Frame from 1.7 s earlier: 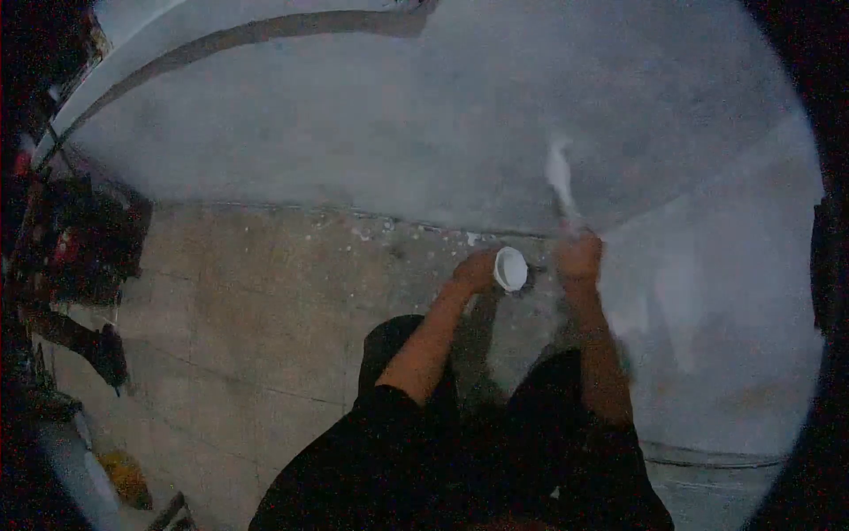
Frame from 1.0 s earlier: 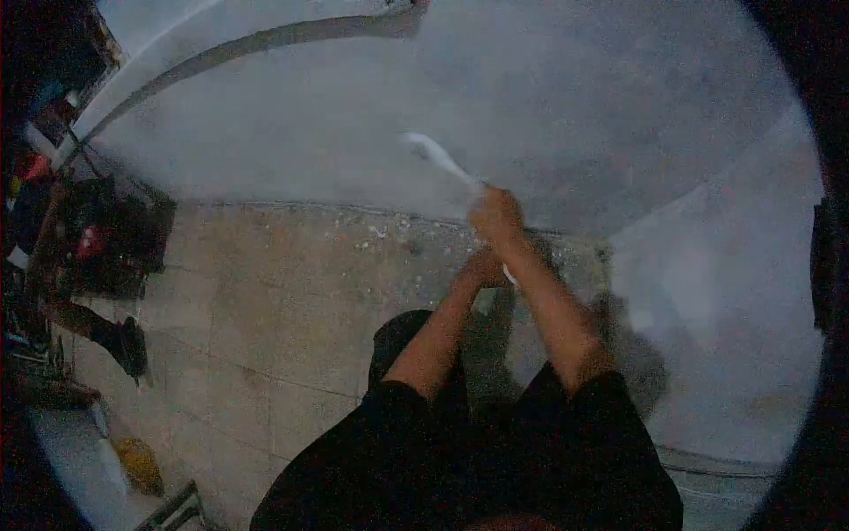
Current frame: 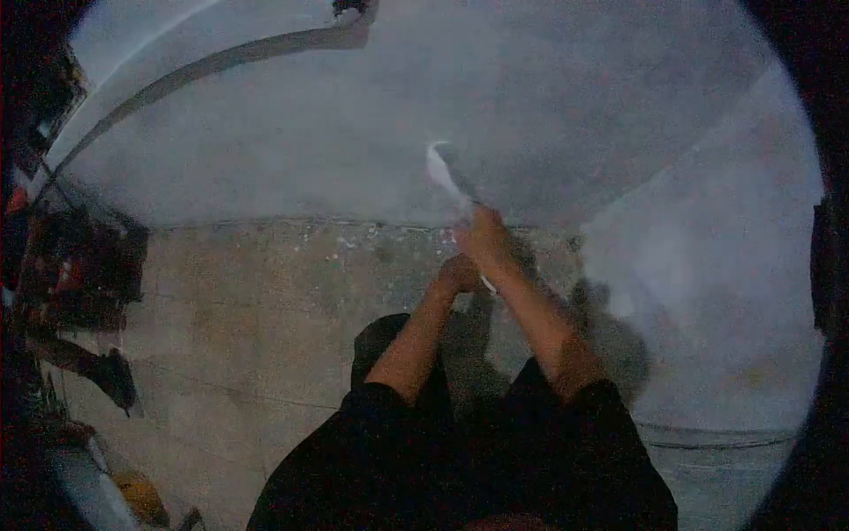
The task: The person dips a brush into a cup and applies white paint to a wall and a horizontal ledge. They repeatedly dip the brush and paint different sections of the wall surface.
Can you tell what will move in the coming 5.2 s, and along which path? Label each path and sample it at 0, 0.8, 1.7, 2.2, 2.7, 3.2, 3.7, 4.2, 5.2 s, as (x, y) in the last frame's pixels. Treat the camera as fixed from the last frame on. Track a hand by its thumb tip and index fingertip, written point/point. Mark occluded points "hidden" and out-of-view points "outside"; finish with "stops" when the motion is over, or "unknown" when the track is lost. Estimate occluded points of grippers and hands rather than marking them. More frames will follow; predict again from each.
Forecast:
white paint cup: (487, 283) (488, 255) (493, 275) (471, 273) (474, 272) (475, 272) (461, 263) (437, 250) (446, 269)
paint-covered brush: (447, 182) (496, 171) (507, 198) (460, 207) (544, 206) (516, 204) (488, 207) (475, 197) (449, 65)
left hand: (491, 281)/(486, 252) (486, 271)/(484, 245) (486, 288)/(489, 257) (469, 288)/(471, 258) (471, 288)/(474, 259) (470, 289)/(474, 259) (464, 277)/(463, 247) (438, 262)/(431, 235) (450, 278)/(437, 258)
right hand: (464, 220)/(475, 213) (519, 205)/(531, 198) (517, 234)/(529, 226) (474, 236)/(481, 225) (545, 224)/(559, 220) (516, 229)/(524, 225) (497, 223)/(510, 214) (483, 219)/(484, 216) (496, 93)/(498, 90)

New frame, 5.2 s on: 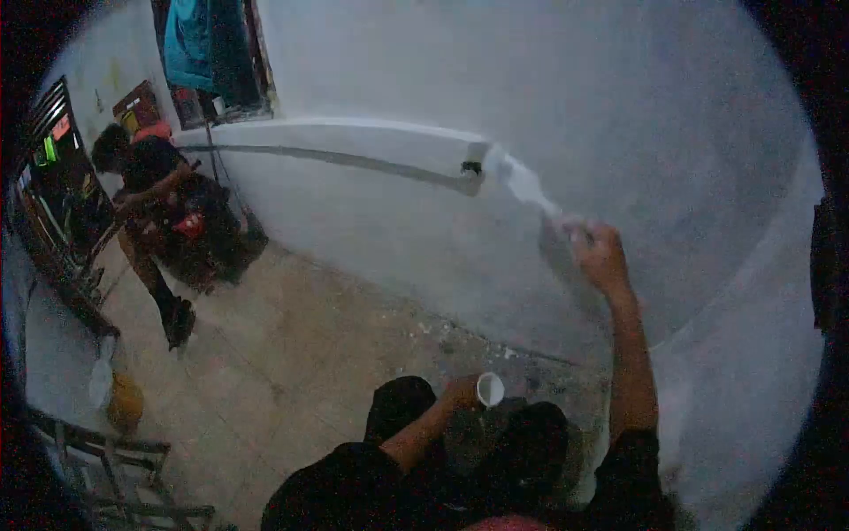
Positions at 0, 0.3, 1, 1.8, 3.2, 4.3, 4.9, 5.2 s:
white paint cup: (490, 389) (504, 381) hidden hidden (513, 355) (519, 362) (524, 371) (519, 375)
paint-covered brush: (533, 192) (440, 99) (531, 128) (516, 193) (496, 170) (664, 246) (535, 229) (604, 245)
right hand: (567, 227)/(573, 225) (458, 102)/(465, 102) (556, 129)/(570, 121) (527, 232)/(534, 225) (521, 196)/(525, 184) (657, 282)/(670, 276) (545, 269)/(551, 260) (621, 286)/(629, 281)

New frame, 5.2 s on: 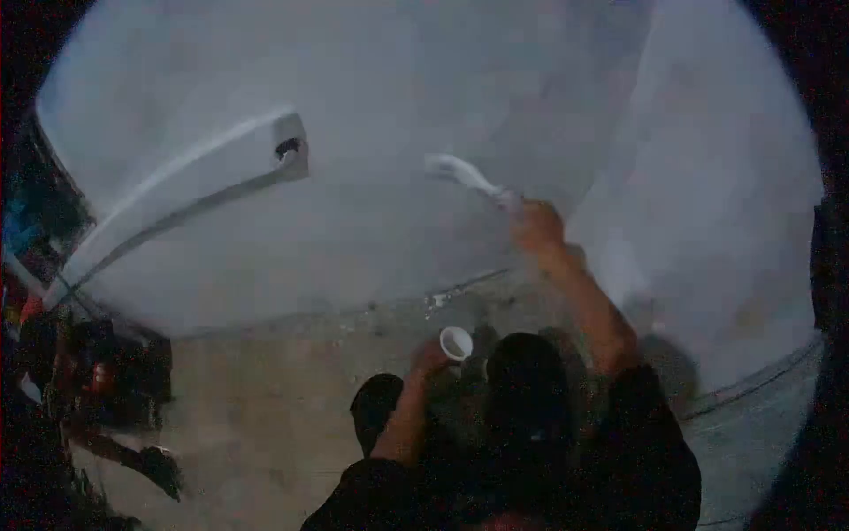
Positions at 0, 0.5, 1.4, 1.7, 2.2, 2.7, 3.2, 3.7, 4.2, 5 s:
white paint cup: (455, 344) (454, 346) (473, 267) (587, 242) (696, 279) (610, 268) (522, 259) (436, 325) (448, 334) (455, 328)
paint-covered brush: (476, 179) (615, 173) (509, 286) (497, 277) (478, 264) (461, 251) (464, 256) (475, 268) (476, 258) (360, 205)
left hand: (460, 360)/(452, 337) (463, 363)/(454, 340) (475, 303)/(466, 260) (579, 278)/(581, 215) (668, 318)/(669, 268) (695, 305)/(698, 250) (532, 296)/(523, 248) (447, 338)/(430, 315) (455, 344)/(444, 322) (458, 340)/(447, 319)
right hand: (516, 216)/(522, 205) (622, 203)/(629, 196) (500, 272)/(495, 272) (492, 264)/(487, 266) (508, 289)/(504, 290) (517, 287)/(514, 286) (497, 278)/(495, 276) (488, 279)/(489, 277) (488, 281)/(494, 273) (376, 239)/(380, 229)

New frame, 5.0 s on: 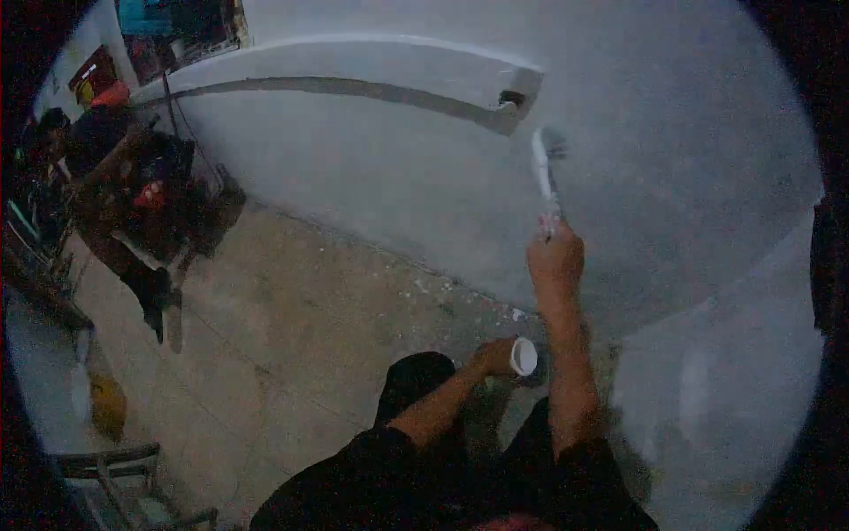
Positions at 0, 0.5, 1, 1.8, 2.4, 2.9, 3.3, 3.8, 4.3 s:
white paint cup: (523, 356) (517, 356) (518, 345) (513, 352) (520, 357) (521, 351) (526, 342) stops
paint-covered brush: (545, 179) (446, 151) (626, 182) (733, 272) (605, 202) (681, 225) (578, 298) (567, 294) (568, 296)
left hand: (518, 369)/(520, 341) (516, 367)/(520, 341) (511, 358)/(515, 334) (499, 357)/(506, 340) (517, 365)/(524, 343) (523, 359)/(525, 337) (523, 351)/(524, 329) stops
right hand: (540, 225)/(548, 218) (468, 181)/(474, 176) (641, 226)/(651, 220) (721, 298)/(728, 295) (621, 257)/(625, 248) (680, 271)/(691, 266) (586, 319)/(582, 318) (575, 319)/(568, 317) (564, 315)/(557, 315)

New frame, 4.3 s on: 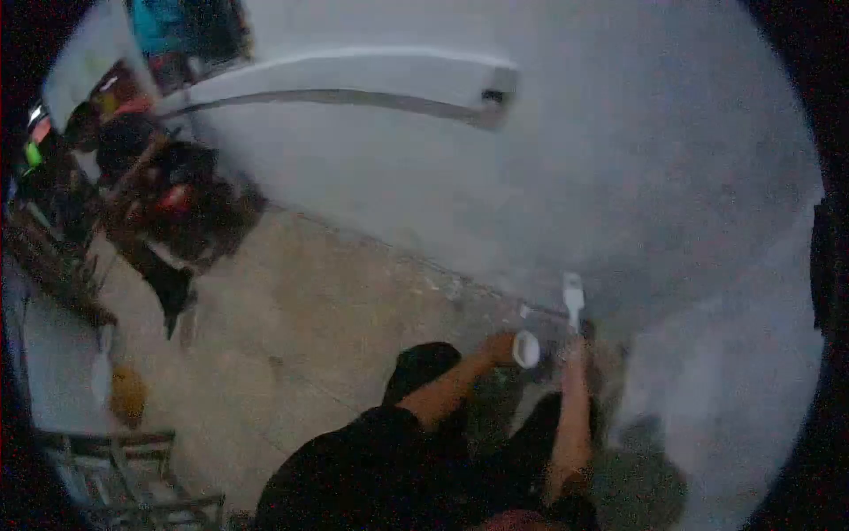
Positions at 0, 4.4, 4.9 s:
paint-covered brush: (574, 304) (796, 241) (663, 302)
right hand: (570, 323)/(564, 323) (796, 274)/(786, 264) (667, 317)/(656, 319)

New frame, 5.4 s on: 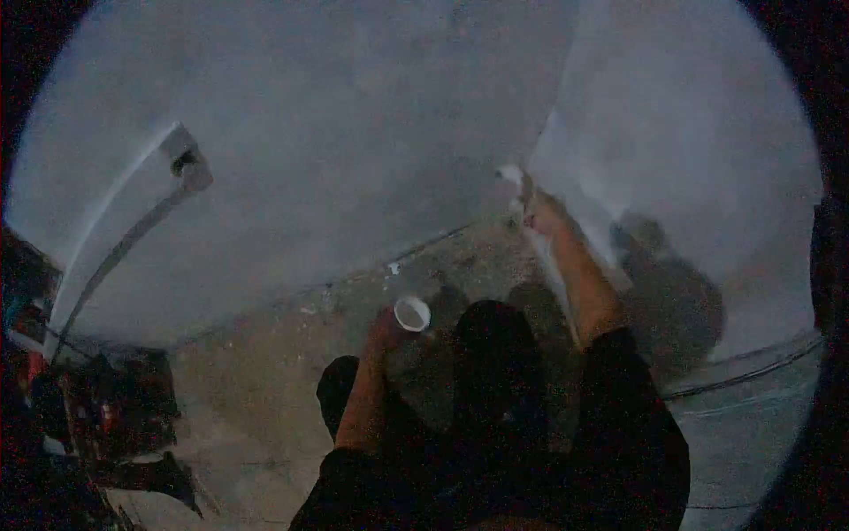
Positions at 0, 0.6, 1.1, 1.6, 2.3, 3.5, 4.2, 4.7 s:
white paint cup: hidden (423, 325) (415, 312) (362, 380) (184, 443) (129, 343) (178, 462) outside
paint-covered brush: (519, 190) (497, 218) (459, 247) (424, 293) (160, 417) (59, 402) (122, 523) outside
right hand: (530, 188)/(523, 193) (513, 240)/(502, 240) (474, 262)/(466, 266) (464, 320)/(452, 335) (290, 523)/(392, 428) (89, 469)/(48, 377) outside/(126, 525) outside

